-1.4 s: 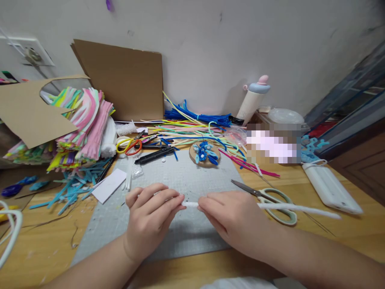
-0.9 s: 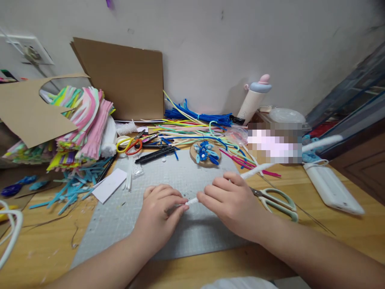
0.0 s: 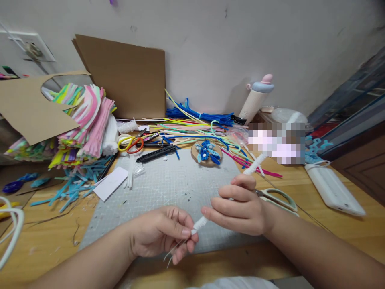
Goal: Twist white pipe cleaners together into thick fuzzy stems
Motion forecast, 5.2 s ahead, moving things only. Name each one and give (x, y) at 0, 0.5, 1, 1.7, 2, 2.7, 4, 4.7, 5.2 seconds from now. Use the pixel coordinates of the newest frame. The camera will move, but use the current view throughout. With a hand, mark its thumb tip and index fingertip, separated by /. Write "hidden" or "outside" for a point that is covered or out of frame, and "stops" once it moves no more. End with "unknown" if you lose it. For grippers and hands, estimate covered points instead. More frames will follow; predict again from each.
thick white fuzzy stem: (250, 170) (212, 152) (221, 155) (227, 158) (225, 156) (229, 185) (241, 188) (238, 191) (232, 162)
left hand: (193, 233)/(195, 239) (192, 210)/(187, 212) (196, 213)/(190, 217) (192, 209)/(186, 213) (194, 207)/(186, 213) (171, 196)/(173, 201) (185, 211)/(182, 221) (179, 202)/(179, 205) (194, 221)/(188, 228)
right hand: (214, 210)/(208, 214) (216, 189)/(211, 186) (192, 201)/(191, 203) (204, 180)/(201, 181) (204, 178)/(199, 176) (204, 191)/(198, 188) (209, 202)/(210, 207) (209, 198)/(211, 203) (215, 188)/(213, 194)

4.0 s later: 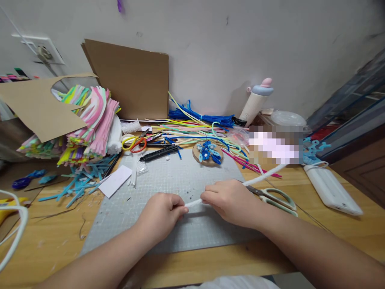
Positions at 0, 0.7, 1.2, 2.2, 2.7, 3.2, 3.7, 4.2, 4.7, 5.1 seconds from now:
thick white fuzzy stem: (241, 185) (238, 189) (233, 160) (275, 175) (267, 160) (212, 128) (197, 128) (202, 144) (209, 136) (225, 132)
thin white pipe cleaner: (258, 164) (258, 164) (258, 164) (258, 164) (250, 169) (243, 174) (237, 178) (208, 172) (230, 179) (214, 201)
left hand: (187, 208)/(184, 217) (182, 199)/(181, 202) (196, 215)/(190, 223) (199, 223)/(198, 238) (200, 216)/(195, 226) (183, 190)/(183, 199) (181, 189)/(181, 196) (189, 199)/(187, 209) (186, 193)/(182, 202) (181, 191)/(182, 200)
right hand: (210, 200)/(211, 204) (210, 195)/(212, 200) (216, 185)/(214, 191) (236, 209)/(227, 207) unknown

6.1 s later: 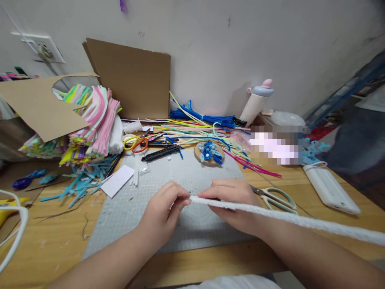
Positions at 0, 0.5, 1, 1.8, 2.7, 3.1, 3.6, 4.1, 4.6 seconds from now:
thick white fuzzy stem: (277, 215) (275, 215) (266, 144) (255, 206) (248, 99) (215, 98) (199, 97) (253, 167) (263, 142)
thin white pipe cleaner: (220, 197) (219, 197) (215, 193) (200, 159) (197, 189) (195, 181) (199, 182) (188, 168) (163, 147)
left hand: (186, 200)/(189, 202) (187, 199)/(192, 201) (183, 191)/(183, 196) (178, 203)/(188, 204) (184, 191)/(177, 199) (180, 190)/(175, 198) (176, 186)/(170, 193) (172, 193)/(175, 199) (170, 186)/(170, 191)
right hand: (208, 202)/(199, 201) (207, 202)/(199, 201) (203, 195)/(198, 195) (183, 182)/(186, 191) (183, 190)/(177, 193) (179, 185)/(176, 182) (186, 186)/(182, 190) (185, 186)/(187, 193) (200, 198)/(185, 208)

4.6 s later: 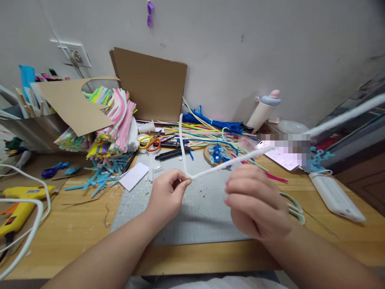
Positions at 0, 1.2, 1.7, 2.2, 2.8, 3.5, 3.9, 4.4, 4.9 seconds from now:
thick white fuzzy stem: (277, 144) (332, 234) (309, 253) outside (308, 282) (308, 247) (329, 259) (329, 221) (359, 240)
thin white pipe cleaner: (182, 146) (231, 199) (231, 208) (230, 213) (212, 229) (212, 210) (215, 210) (217, 212) (210, 218)
left hand: (189, 180)/(188, 185) (215, 204)/(219, 208) (220, 207)/(224, 213) (225, 208)/(228, 209) (228, 200)/(224, 203) (224, 216)/(220, 219) (232, 209)/(231, 212) (226, 211)/(225, 218) (232, 227)/(227, 232)
right hand: (224, 188)/(212, 195) (239, 197)/(231, 204) (232, 193)/(224, 193) (234, 214)/(237, 222) (238, 196)/(237, 203) (226, 232)/(231, 243) (246, 201)/(243, 209) (243, 225)/(238, 234) (245, 210)/(234, 209)

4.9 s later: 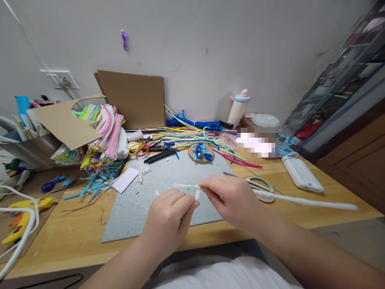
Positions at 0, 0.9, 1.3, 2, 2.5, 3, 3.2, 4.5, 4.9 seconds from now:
thick white fuzzy stem: (274, 197) (266, 191) (253, 201) (260, 199) (247, 201) (253, 202) (260, 201) (284, 199) (275, 202)
thin white pipe cleaner: (180, 201) (182, 192) (187, 196) (192, 200) (184, 190) (184, 188) (194, 195) (190, 187) (192, 184)
left hand: (196, 205)/(194, 210) (183, 194)/(187, 197) (194, 202)/(196, 213) (198, 203)/(197, 210) (187, 192)/(189, 198) (178, 185)/(185, 191) (192, 199)/(196, 206) (187, 187)/(190, 189) (190, 190)/(192, 194)
right hand: (206, 191)/(199, 191) (206, 201)/(196, 204) (205, 194)/(196, 193) (207, 190)/(196, 184) (208, 195)/(194, 194) (212, 202)/(194, 204) (213, 189)/(194, 183) (220, 193)/(196, 189) (216, 184)/(197, 176)

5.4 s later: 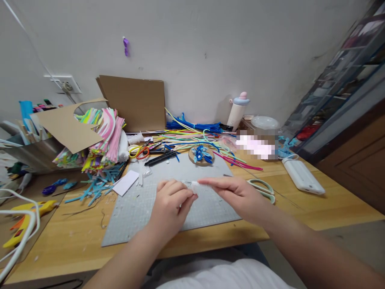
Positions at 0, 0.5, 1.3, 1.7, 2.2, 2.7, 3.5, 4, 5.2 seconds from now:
thick white fuzzy stem: (241, 199) (241, 202) (240, 204) (253, 190) (256, 199) (253, 192) (243, 201) (235, 210) (241, 213)
thin white pipe cleaner: (194, 188) (193, 191) (196, 194) (192, 212) (197, 206) (198, 226) (196, 202) (196, 200) (192, 204)
left hand: (193, 195)/(194, 199) (189, 192)/(191, 197) (190, 194)/(192, 194) (193, 207)/(191, 214) (193, 207)/(195, 208) (200, 231)/(195, 238) (186, 200)/(198, 208) (197, 197)/(196, 205) (191, 199)/(189, 205)
right hand: (215, 190)/(197, 185) (218, 193)/(199, 190) (209, 195)/(203, 201) (215, 206)/(204, 209) (206, 205)/(202, 208) (213, 224)/(214, 229) (207, 204)/(204, 209) (198, 201)/(197, 209) (202, 207)/(191, 208)

